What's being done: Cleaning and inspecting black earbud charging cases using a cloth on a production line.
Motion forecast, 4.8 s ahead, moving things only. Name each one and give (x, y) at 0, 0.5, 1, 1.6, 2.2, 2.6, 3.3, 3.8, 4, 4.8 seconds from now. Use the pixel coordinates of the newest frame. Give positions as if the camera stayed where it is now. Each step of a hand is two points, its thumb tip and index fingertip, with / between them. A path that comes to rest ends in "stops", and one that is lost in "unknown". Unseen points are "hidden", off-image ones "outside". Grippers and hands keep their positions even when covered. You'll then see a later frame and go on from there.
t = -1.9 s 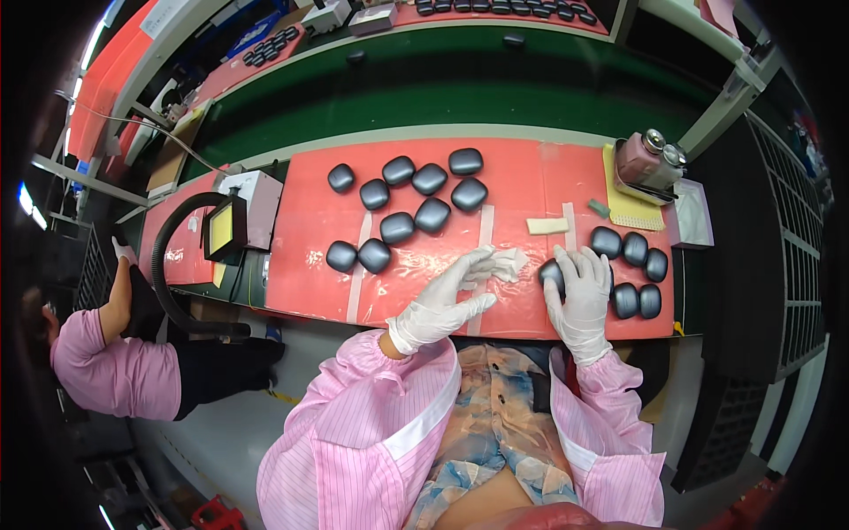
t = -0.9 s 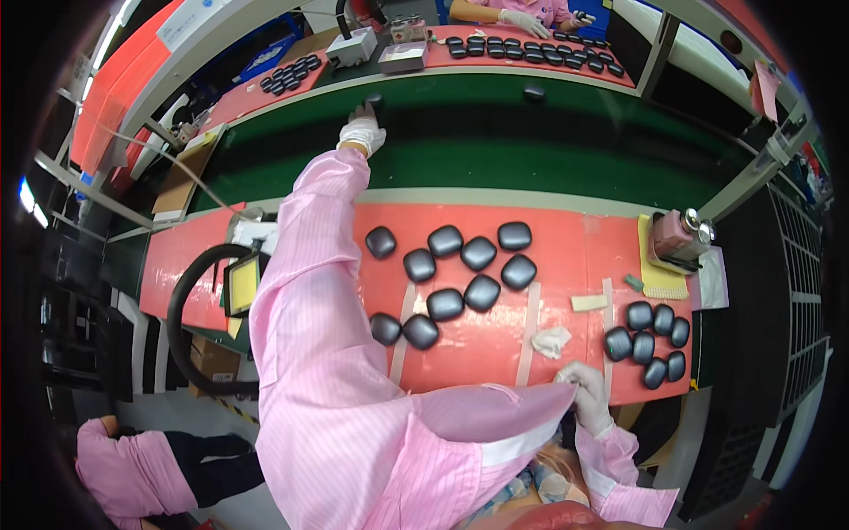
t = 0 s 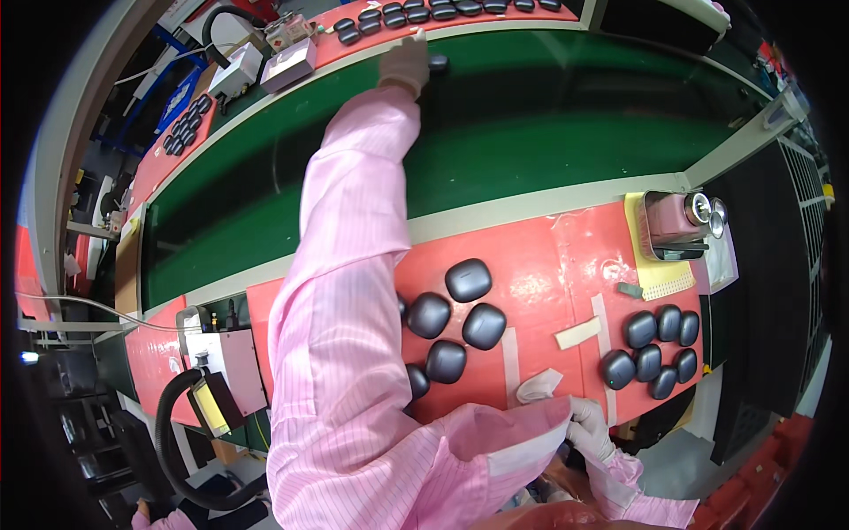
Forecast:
black earbud case: hidden hidden hidden (509, 391) (510, 405) (522, 410) (531, 403) (525, 425) (523, 430) (486, 448)
black earbud case: (436, 62) (327, 172) (309, 345) (315, 328) stops
left hand: (421, 61)/(419, 47) (342, 195)/(326, 158) (333, 374)/(322, 355) (510, 447)/(497, 413) (513, 439)/(513, 390) (525, 441)/(514, 396) (532, 443)/(519, 412) (531, 458)/(519, 435) (528, 461)/(517, 440) (468, 480)/(465, 439)
right hand: (558, 422)/(551, 423) (554, 414)/(547, 403) (500, 435)/(481, 409) (517, 421)/(495, 389) (525, 432)/(520, 416) (535, 424)/(524, 403) (536, 411)/(523, 387) (541, 425)/(525, 398) (541, 427)/(523, 399) (492, 448)/(463, 424)

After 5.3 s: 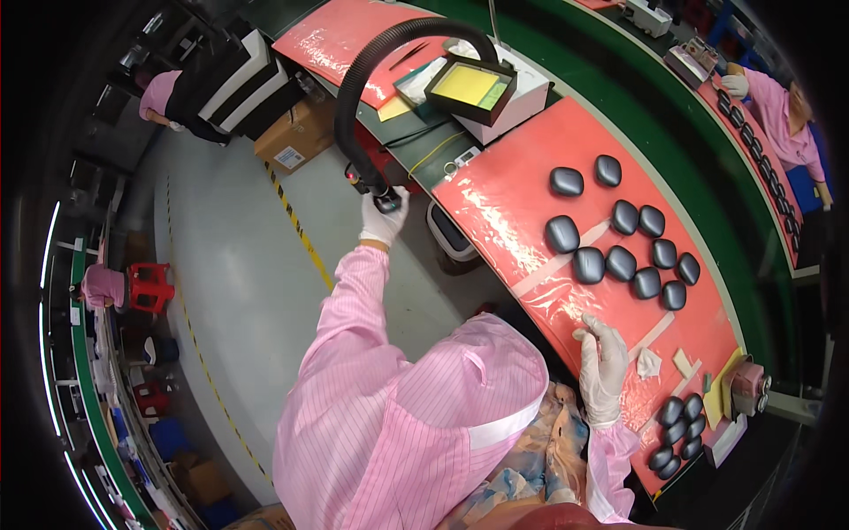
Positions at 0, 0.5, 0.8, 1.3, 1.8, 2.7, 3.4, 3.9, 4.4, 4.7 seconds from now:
white cleaning cloth: (647, 363) (647, 363) (653, 363) (664, 357) (679, 365) (684, 364) (681, 363) (659, 358) (649, 363) (656, 355)
black earbud case: (387, 200) (382, 218) (469, 264) (633, 340) (646, 346) (648, 345) (645, 343) (635, 346) (652, 330) (645, 322)
left hand: (379, 189)/(391, 193) (372, 195)/(395, 203) (457, 224)/(505, 247) (651, 289)/(660, 334) (663, 299)/(671, 336) (659, 311)/(669, 329) (646, 300)/(671, 328) (645, 297)/(662, 332) (654, 338)/(667, 304) (640, 274)/(660, 312)
right hand: (589, 337)/(589, 320) (667, 375)/(671, 362) (644, 370)/(650, 357) (641, 361)/(648, 350) (657, 374)/(664, 358) (662, 369)/(671, 352) (664, 373)/(671, 356) (647, 370)/(651, 353) (627, 362)/(630, 357) (647, 361)/(653, 347)

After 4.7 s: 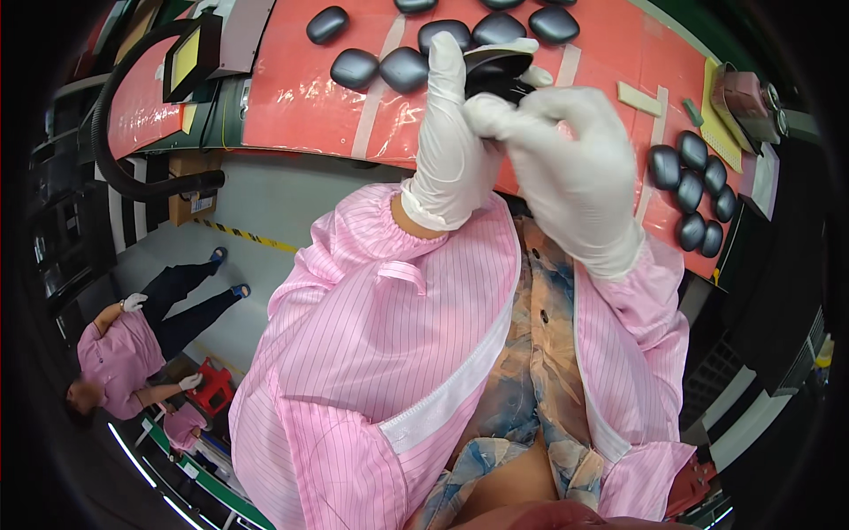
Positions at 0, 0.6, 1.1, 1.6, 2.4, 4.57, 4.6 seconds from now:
white cleaning cloth: (483, 117) (534, 135) (524, 117) (542, 164) (536, 136) hidden hidden
black earbud case: (496, 79) (499, 93) (516, 93) (521, 111) (539, 102) (519, 140) (517, 142)
left hand: (415, 36)/(516, 54) (436, 49)/(516, 54) (468, 58)/(526, 55) (476, 51)/(551, 69) (513, 76)/(551, 60) (370, 91)/(580, 104) (369, 93)/(582, 106)
right hand: (537, 128)/(514, 104) (535, 128)/(518, 109) (534, 136)/(527, 116) (570, 154)/(563, 140) (545, 149)/(538, 134) (629, 169)/(640, 152) (623, 168)/(627, 147)

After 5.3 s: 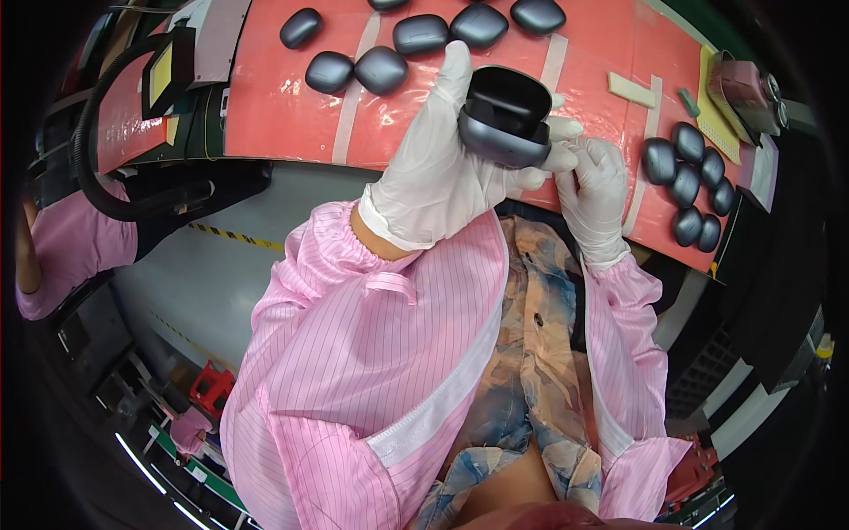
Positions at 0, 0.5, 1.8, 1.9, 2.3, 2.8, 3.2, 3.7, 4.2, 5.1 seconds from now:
white cleaning cloth: hidden (514, 85) (555, 129) (569, 128) (598, 131) stops
black earbud case: (505, 118) (518, 136) (497, 131) (488, 120) (508, 138) (519, 145) (557, 153) (666, 223) (693, 256) hidden
black earbud case: (659, 160) (659, 160) (659, 160) (659, 160) (659, 160) (659, 160) (659, 160) (654, 167) (660, 138) (744, 171)
black earbud case: (688, 143) (688, 143) (688, 143) (688, 143) (688, 143) (688, 143) (688, 143) (688, 143) (689, 144) (783, 172)
black earbud case: (687, 225) (687, 225) (687, 225) (687, 225) (687, 225) (687, 225) (687, 225) (687, 225) (725, 254) hidden
left hand: (439, 46)/(545, 99) (477, 62)/(552, 113) (460, 77)/(524, 124) (453, 72)/(520, 110) (494, 111)/(556, 126) (519, 118)/(556, 112) (564, 202)/(582, 90) (643, 169)/(680, 146) (664, 164)/(668, 131) (736, 206)/(758, 190)
right hand: (562, 165)/(563, 152) (544, 123)/(525, 100) (570, 144)/(564, 137) (586, 139)/(579, 127) (528, 181)/(526, 94) (540, 174)/(597, 81) (564, 180)/(593, 134) (665, 228)/(685, 226) (686, 262)/(702, 254) unknown

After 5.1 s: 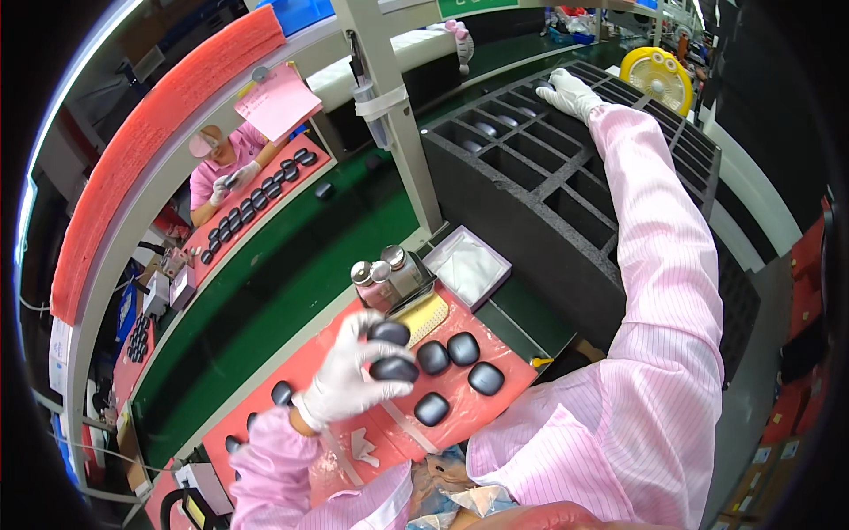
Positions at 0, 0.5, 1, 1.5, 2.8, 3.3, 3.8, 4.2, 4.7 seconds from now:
black earbud case: (432, 358) (432, 358) (432, 358) (433, 347) (418, 251) (451, 303) hidden hidden hidden
black earbud case: (431, 408) (431, 408) (438, 403) (424, 367) (426, 302) (353, 267) hidden hidden hidden
black earbud case: (486, 379) (486, 379) (486, 379) (458, 359) hidden hidden hidden hidden hidden
left hand: (411, 394)/(411, 356) (529, 168)/(543, 139) (432, 416)/(426, 387) (415, 385)/(428, 358) (427, 314)/(433, 277) (376, 268)/(385, 244) (452, 353)/(457, 314) (386, 476)/(377, 444) (283, 456)/(273, 434)
right hand: (538, 87)/(554, 79) (553, 76)/(559, 64) (494, 365)/(499, 349) (456, 362)/(459, 343) (434, 270)/(406, 243) (447, 285)/(417, 288) (549, 97)/(541, 80) (573, 101)/(566, 94) (374, 440)/(357, 434)

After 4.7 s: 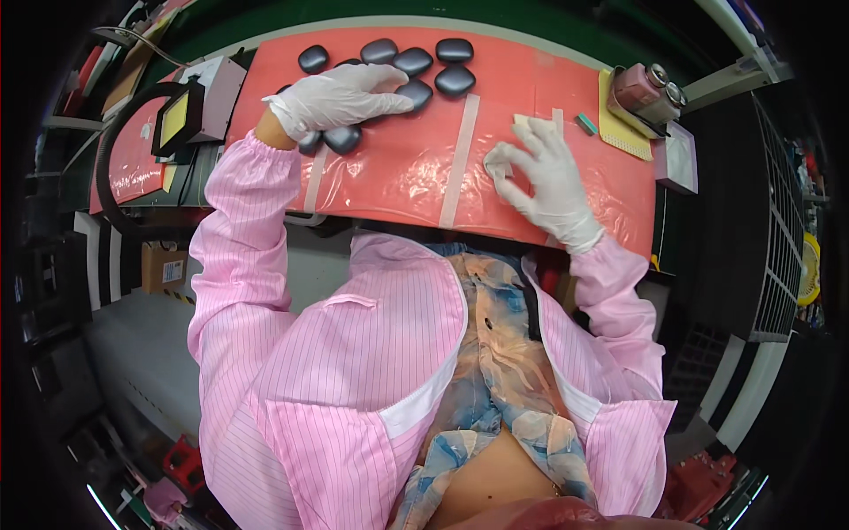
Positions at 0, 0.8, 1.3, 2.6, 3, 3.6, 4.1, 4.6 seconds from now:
white cleaning cloth: (497, 162) (509, 178) (514, 188) (513, 147) (503, 142) (479, 133) (479, 133) hidden
black earbud case: hidden outside outside (443, 133) (450, 138) (468, 169) (452, 202) (242, 235)
left hand: (407, 103)/(403, 77) outside outside (441, 161)/(451, 110) (469, 165)/(443, 112) (465, 185)/(460, 164) (455, 182)/(473, 168) (223, 233)/(244, 223)
right hand: (518, 177)/(513, 156) (506, 183)/(502, 178) (499, 193)/(495, 193) (509, 154)/(505, 146) (467, 145)/(466, 127) (493, 157)/(478, 134) (503, 163)/(480, 156) (504, 164)/(491, 153)

